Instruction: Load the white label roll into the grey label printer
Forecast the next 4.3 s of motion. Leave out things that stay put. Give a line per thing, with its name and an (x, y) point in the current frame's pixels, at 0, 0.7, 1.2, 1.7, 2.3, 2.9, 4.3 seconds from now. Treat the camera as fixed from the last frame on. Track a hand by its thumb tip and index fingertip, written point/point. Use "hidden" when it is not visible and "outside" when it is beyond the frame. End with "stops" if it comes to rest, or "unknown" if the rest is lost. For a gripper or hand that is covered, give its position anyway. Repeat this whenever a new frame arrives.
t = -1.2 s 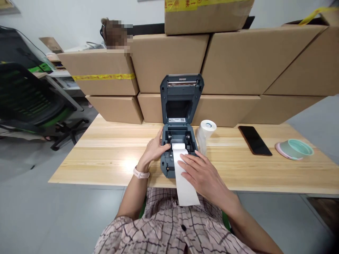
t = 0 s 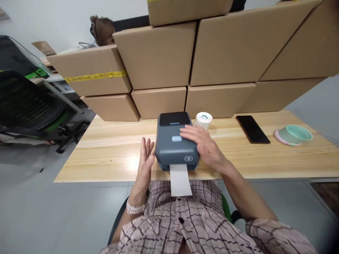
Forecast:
grey label printer with hinged lid: (176, 140) (176, 141) (177, 141) (177, 136) (177, 129) stops
large wide white label roll: (203, 121) (203, 121) (203, 121) (203, 121) (203, 121) (203, 121) (182, 126)
left hand: (153, 153)/(144, 136) (165, 158)/(153, 139) (167, 168)/(159, 148) (178, 174)/(158, 149) (169, 139)/(161, 119) (164, 141)/(158, 119) (166, 138)/(157, 120)
right hand: (197, 143)/(180, 133) (183, 160)/(176, 149) (191, 168)/(192, 146) (191, 128)/(205, 96) (178, 126)/(170, 127) (177, 147)/(165, 140) (183, 138)/(175, 119)

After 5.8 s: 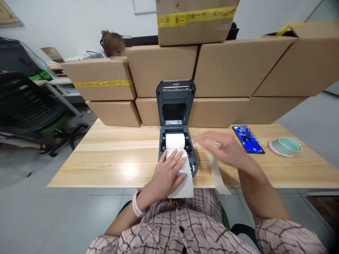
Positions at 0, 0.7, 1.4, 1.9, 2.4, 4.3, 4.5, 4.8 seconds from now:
grey label printer with hinged lid: (177, 135) (177, 148) (177, 149) (177, 149) (177, 148) hidden (177, 137) (177, 136)
large wide white label roll: (175, 141) hidden hidden hidden hidden (194, 133) (204, 126) (199, 133)
left hand: (185, 174)/(189, 160) (150, 167)/(145, 157) (161, 176)/(158, 178) (178, 191)/(174, 201) (156, 169)/(154, 155) unknown
right hand: (196, 141)/(192, 145) (192, 158)/(180, 148) (187, 164)/(180, 153) (182, 167)/(177, 155) (196, 174)/(197, 150) (196, 142)/(184, 110) (202, 131)/(201, 105) (200, 135)/(200, 116)

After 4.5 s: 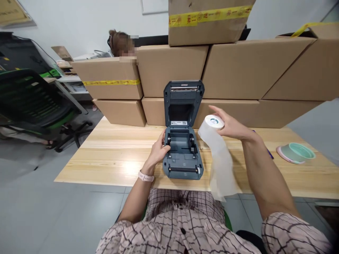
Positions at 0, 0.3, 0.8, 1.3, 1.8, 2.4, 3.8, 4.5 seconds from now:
small narrow white label roll: (225, 150) (225, 150) (222, 153) (179, 143) (178, 146) (179, 147) (181, 148) (181, 149)
large wide white label roll: (212, 128) (205, 135) stops
left hand: (168, 148)/(168, 129) (168, 148)/(167, 129) (169, 148)/(168, 129) (170, 147)/(166, 130) (170, 147)/(167, 130) (172, 147)/(169, 129) (175, 149)/(170, 132) (156, 172)/(157, 159)
right hand: (209, 133)/(208, 107) (206, 137)/(207, 118) (220, 160)/(213, 154) (173, 147)/(168, 135) (183, 156)/(174, 155) (187, 179)/(173, 172) (196, 218)/(179, 182) (214, 123)/(194, 110)

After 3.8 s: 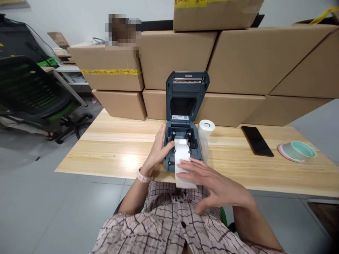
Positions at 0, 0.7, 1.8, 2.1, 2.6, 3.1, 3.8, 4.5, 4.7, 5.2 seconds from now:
grey label printer with hinged lid: (183, 131) (184, 137) (183, 145) (184, 145) (187, 133) (183, 131) stops
small narrow white label roll: (181, 143) (182, 143) (182, 143) (182, 143) (182, 143) (181, 142) (225, 141) (230, 141) stops
large wide white label roll: (206, 130) (206, 130) (206, 130) (206, 130) (206, 130) (206, 130) (206, 130) (206, 130) (207, 129) (184, 138)
left hand: (175, 143)/(170, 126) (156, 165)/(157, 153) (187, 183)/(184, 188) (162, 166)/(163, 176) (171, 131)/(165, 118) (174, 141)/(169, 121) (171, 142)/(167, 119) stops
right hand: (194, 210)/(179, 176) (218, 117)/(197, 103) (187, 160)/(180, 152) (197, 164)/(194, 144) (209, 124)/(214, 101) (184, 132)/(179, 132) (222, 147)/(212, 136) (215, 136)/(209, 119) (206, 136)/(202, 124) (183, 148)/(178, 135)

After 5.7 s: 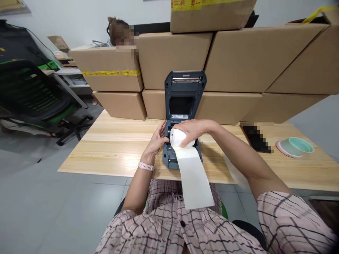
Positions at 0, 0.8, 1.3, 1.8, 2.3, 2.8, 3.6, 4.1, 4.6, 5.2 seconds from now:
grey label printer with hinged lid: (183, 129) (182, 128) (182, 128) (184, 128) (186, 134) (182, 141) (182, 142) (181, 141) (183, 142) (185, 133)
left hand: (169, 141)/(167, 119) (169, 141)/(168, 120) (169, 140)/(169, 120) (189, 182)/(195, 162) (172, 182)/(177, 190) (176, 152)/(160, 134) (186, 186)/(178, 197) (158, 158)/(160, 158) (170, 165)/(162, 147) (162, 134)/(162, 121)
right hand: (181, 148)/(175, 135) (177, 147)/(170, 135) (177, 182)/(168, 154) (219, 112)/(210, 110) (215, 119)/(195, 109) (201, 166)/(190, 153) (203, 163)/(189, 153) (179, 160)/(182, 153) (202, 168)/(202, 149) (206, 137)/(215, 112)

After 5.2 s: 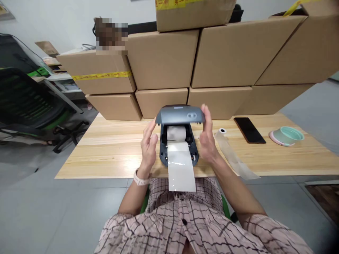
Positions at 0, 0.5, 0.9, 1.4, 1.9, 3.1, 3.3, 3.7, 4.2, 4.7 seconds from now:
small narrow white label roll: (222, 133) (222, 133) (222, 133) (222, 133) (222, 133) (175, 137) stops
large wide white label roll: (176, 133) (176, 133) (175, 133) (203, 118) (197, 125) stops
left hand: (156, 134)/(156, 120) (167, 139)/(162, 119) (167, 140)/(162, 118) (167, 140)/(162, 118) (166, 140)/(163, 118) (168, 139)/(163, 119) (168, 139)/(163, 119) (169, 139)/(163, 119) (171, 137)/(163, 119) (183, 181)/(189, 166)
right hand: (199, 133)/(206, 108) (179, 99)/(187, 70) (175, 141)/(163, 119) (202, 126)/(195, 98) (219, 120)/(213, 108) (174, 141)/(166, 134) (184, 160)/(172, 147) (190, 165)/(170, 156) (191, 167)/(170, 163) (204, 78)/(201, 62)

